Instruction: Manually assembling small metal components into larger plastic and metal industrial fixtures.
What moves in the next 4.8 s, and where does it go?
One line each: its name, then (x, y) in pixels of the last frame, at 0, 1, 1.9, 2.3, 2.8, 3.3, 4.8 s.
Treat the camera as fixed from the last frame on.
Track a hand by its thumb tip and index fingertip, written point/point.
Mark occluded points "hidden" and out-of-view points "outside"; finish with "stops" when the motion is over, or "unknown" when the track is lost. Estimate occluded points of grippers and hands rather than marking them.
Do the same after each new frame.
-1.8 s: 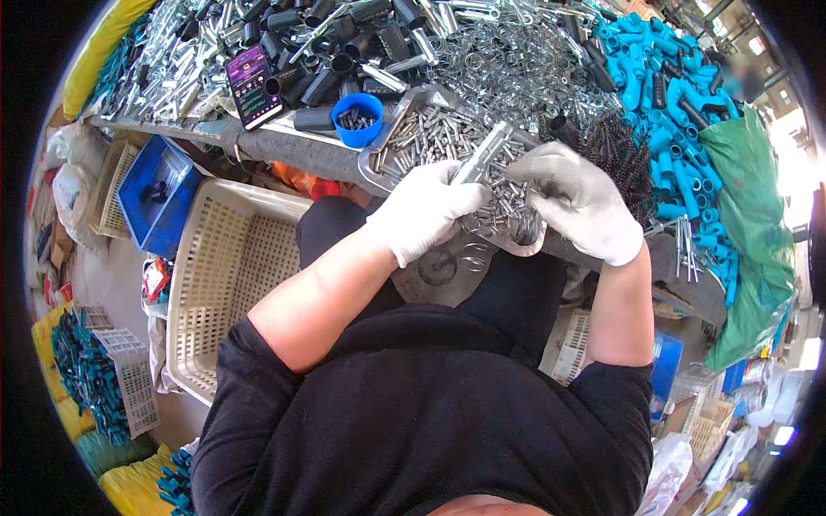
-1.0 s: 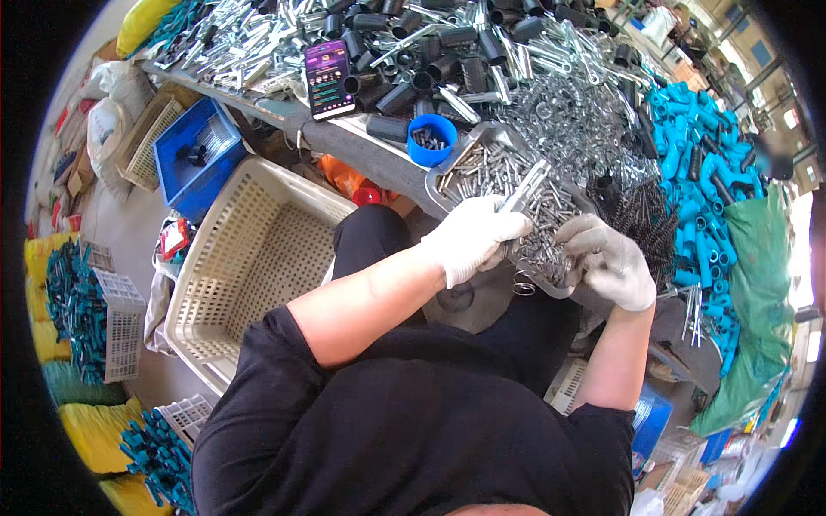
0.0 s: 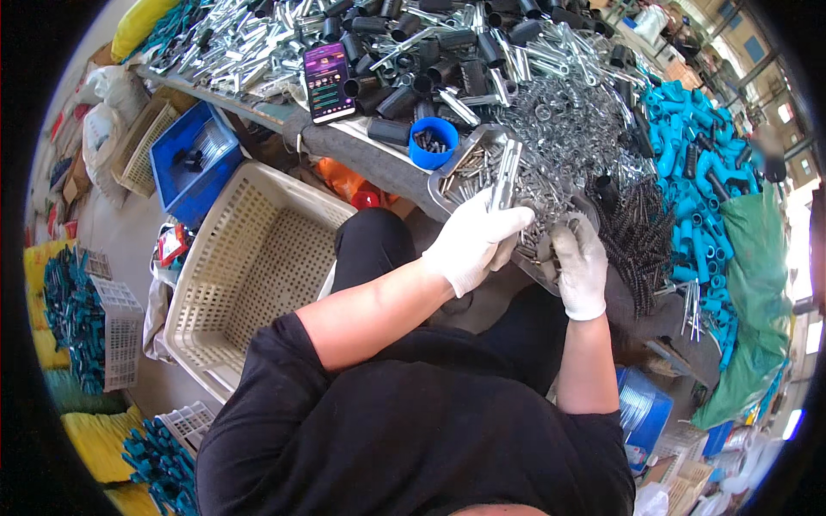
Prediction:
silver metal lever assembly: (503, 188) (511, 188) (504, 205) (529, 262) (532, 329) (555, 321) (482, 351)
wire torsion spring: (558, 232) (568, 215) hidden hidden hidden (587, 309) hidden
left hand: (529, 209)/(518, 219) (532, 208)/(529, 217) (522, 225)/(514, 243) (530, 263)/(529, 279) (539, 328)/(527, 330) (552, 322)/(541, 337) (501, 329)/(507, 338)
right hand: (551, 229)/(553, 226) (561, 217)/(572, 203) (578, 225)/(579, 200) (613, 256)/(601, 249) (561, 303)/(554, 304) (641, 284)/(638, 275) (542, 322)/(543, 323)

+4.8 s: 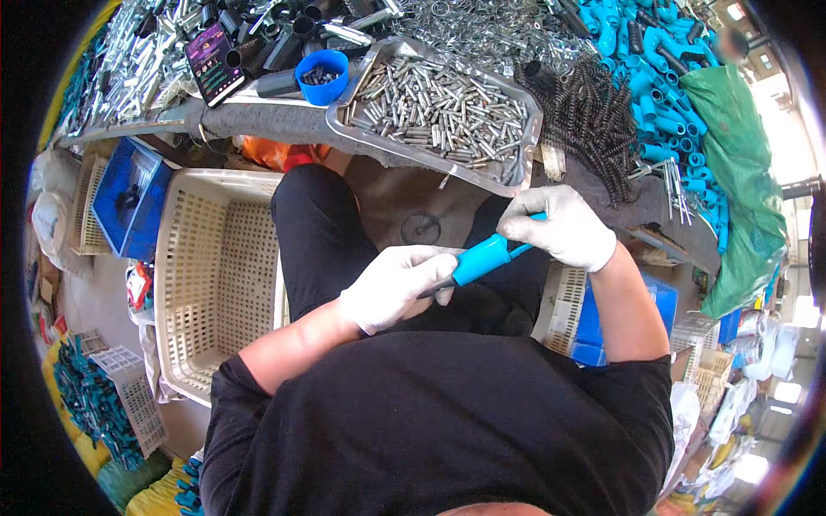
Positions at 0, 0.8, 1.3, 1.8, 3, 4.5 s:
teal plastic housing: (488, 257) (441, 246) (422, 228) (421, 229) (426, 227) (431, 227)
left hand: (453, 254)/(468, 262) (421, 253)/(452, 243) (404, 232)/(429, 226) (405, 235)/(428, 234) (410, 234)/(432, 233) (415, 234)/(434, 231)
right hand: (501, 235)/(504, 236) (463, 176)/(467, 172) (491, 129)/(489, 126) (527, 100)/(519, 98) (526, 80)/(510, 75) (490, 96)/(494, 97)

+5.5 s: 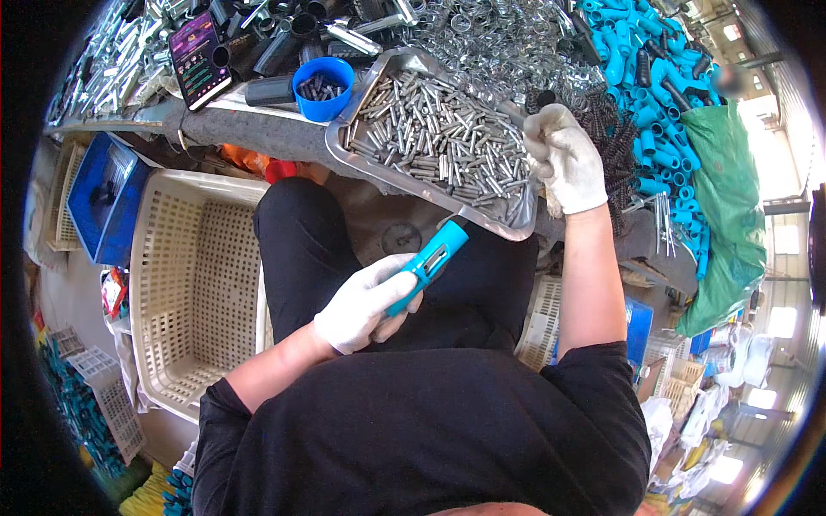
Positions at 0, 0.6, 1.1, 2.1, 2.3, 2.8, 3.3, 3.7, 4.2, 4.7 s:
teal plastic housing: (429, 264) (429, 264) (415, 261) (413, 253) (418, 256) (419, 254) (432, 268) (454, 254) (466, 259) (465, 275)
small steel pin: hidden hidden hidden hidden (445, 235) (423, 269) hidden hidden hidden hidden
left hand: (413, 276)/(427, 263) (419, 274)/(433, 268) (402, 271)/(422, 265) (397, 264)/(420, 250) (408, 267)/(427, 251) (416, 277)/(422, 255) (426, 299)/(427, 261) (429, 295)/(438, 280) (433, 294)/(444, 298) (438, 298)/(451, 311)
right hand: (545, 129)/(532, 125) (465, 111)/(468, 107) (337, 58)/(322, 55) (482, 152)/(475, 141) (460, 228)/(451, 224) (426, 275)/(430, 268) (438, 300)/(440, 215) (449, 281)/(447, 227) (471, 273)/(496, 186) (471, 280)/(482, 214)

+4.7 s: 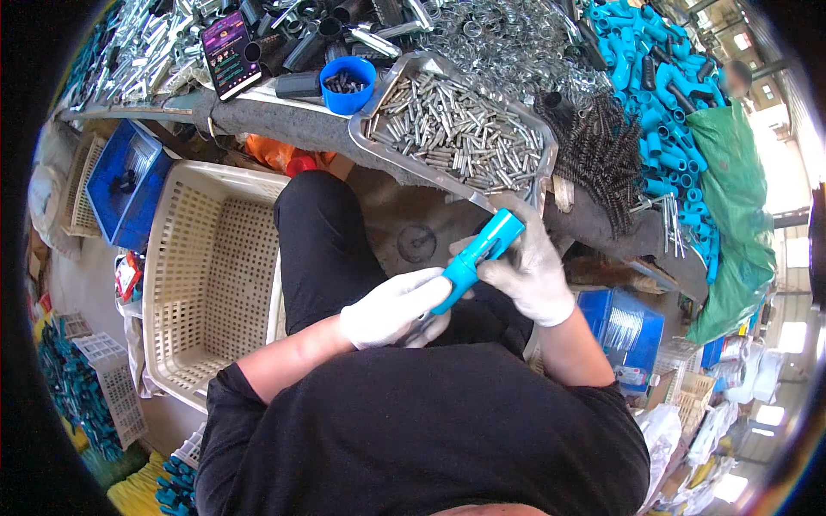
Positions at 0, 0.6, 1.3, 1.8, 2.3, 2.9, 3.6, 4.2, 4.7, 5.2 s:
teal plastic housing: (475, 259) (390, 190) (418, 212) (394, 187) (380, 188) (379, 194) (390, 202) (417, 221) (427, 227) (425, 221)
left hand: (448, 279)/(462, 297) (380, 212)/(408, 210) (407, 239)/(424, 239) (391, 217)/(405, 210) (377, 213)/(395, 207) (377, 219)/(393, 214) (388, 230)/(400, 222) (415, 253)/(417, 248) stops
right hand: (481, 264)/(492, 201) (518, 146)/(513, 141) (501, 150)/(494, 147) (456, 144)/(459, 109) (488, 124)/(493, 96) (471, 136)/(465, 119) (522, 155)/(520, 152) (484, 151)/(478, 144) (483, 147)/(486, 141) (489, 144)/(485, 136)

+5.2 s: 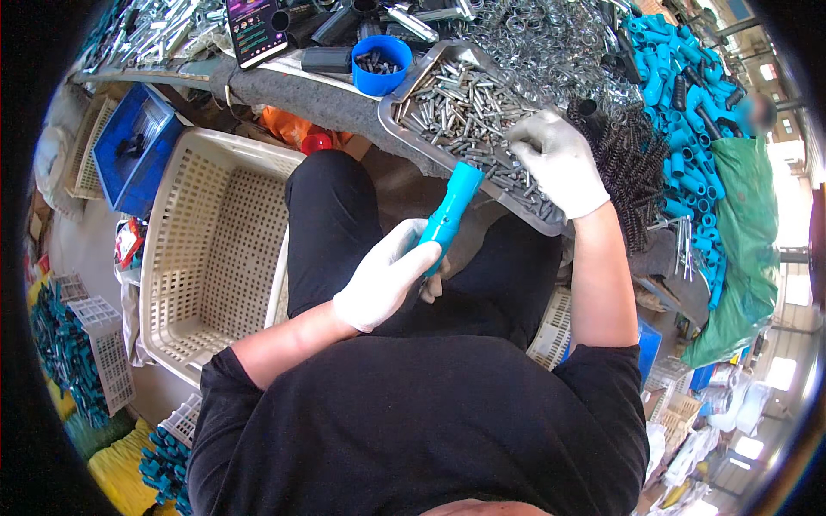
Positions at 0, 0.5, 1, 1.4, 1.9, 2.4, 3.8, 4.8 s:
teal plastic housing: (447, 217) (449, 218) (451, 198) (459, 215) (466, 237) (468, 246) (441, 226) (460, 213)
small steel pin: hidden hidden (502, 170) (463, 230) hidden hidden hidden hidden
small steel pin: hidden hidden hidden hidden hidden hidden (496, 148) (470, 235)
left hand: (436, 246)/(441, 245) (438, 252)/(440, 246) (450, 236)/(444, 228) (456, 256)/(447, 236) (451, 275)/(442, 242) (453, 278)/(458, 224) (429, 230)/(449, 231) (452, 248)/(457, 203)
right hand: (519, 144)/(516, 135) (503, 149)/(506, 145) (512, 171)/(506, 163) (467, 238)/(473, 229) (467, 254)/(478, 211) (508, 203)/(506, 193) (504, 151)/(507, 146) (468, 239)/(477, 231)

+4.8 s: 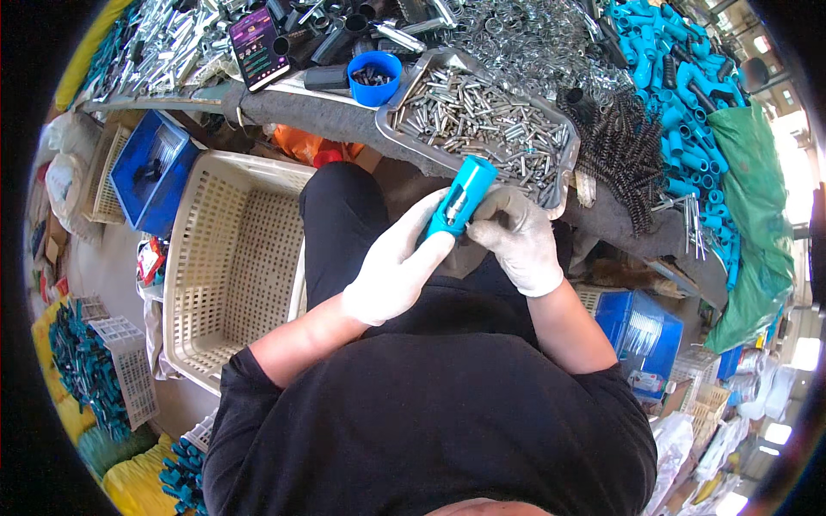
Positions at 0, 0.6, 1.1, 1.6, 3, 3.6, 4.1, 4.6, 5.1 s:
silver metal lever assembly: hidden hidden hidden hidden (415, 223) (375, 252) hidden hidden hidden
teal plastic housing: (457, 205) (451, 222) (449, 227) (448, 222) (377, 145) (386, 173) (428, 224) (439, 282) (486, 253)
black grip sleeve: hidden hidden hidden hidden hidden (426, 6) (476, 183) (465, 269) (497, 240)
small steel pin: (469, 226) (460, 239) (457, 242) hidden hidden hidden hidden hidden hidden
left hand: (450, 236)/(454, 197) (441, 253)/(444, 219) (440, 253)/(439, 214) (449, 249)/(450, 221) (367, 149)/(400, 134) (388, 178)/(403, 179) (421, 246)/(431, 238) (471, 304)/(463, 266) (508, 272)/(495, 259)
right hand: (466, 229)/(475, 221) (460, 244)/(465, 239) (459, 243)/(461, 239) (451, 246)/(463, 240) (414, 257)/(420, 231) (431, 3)/outside (502, 192)/(494, 151) (457, 272)/(467, 250) (639, 210)/(649, 206)

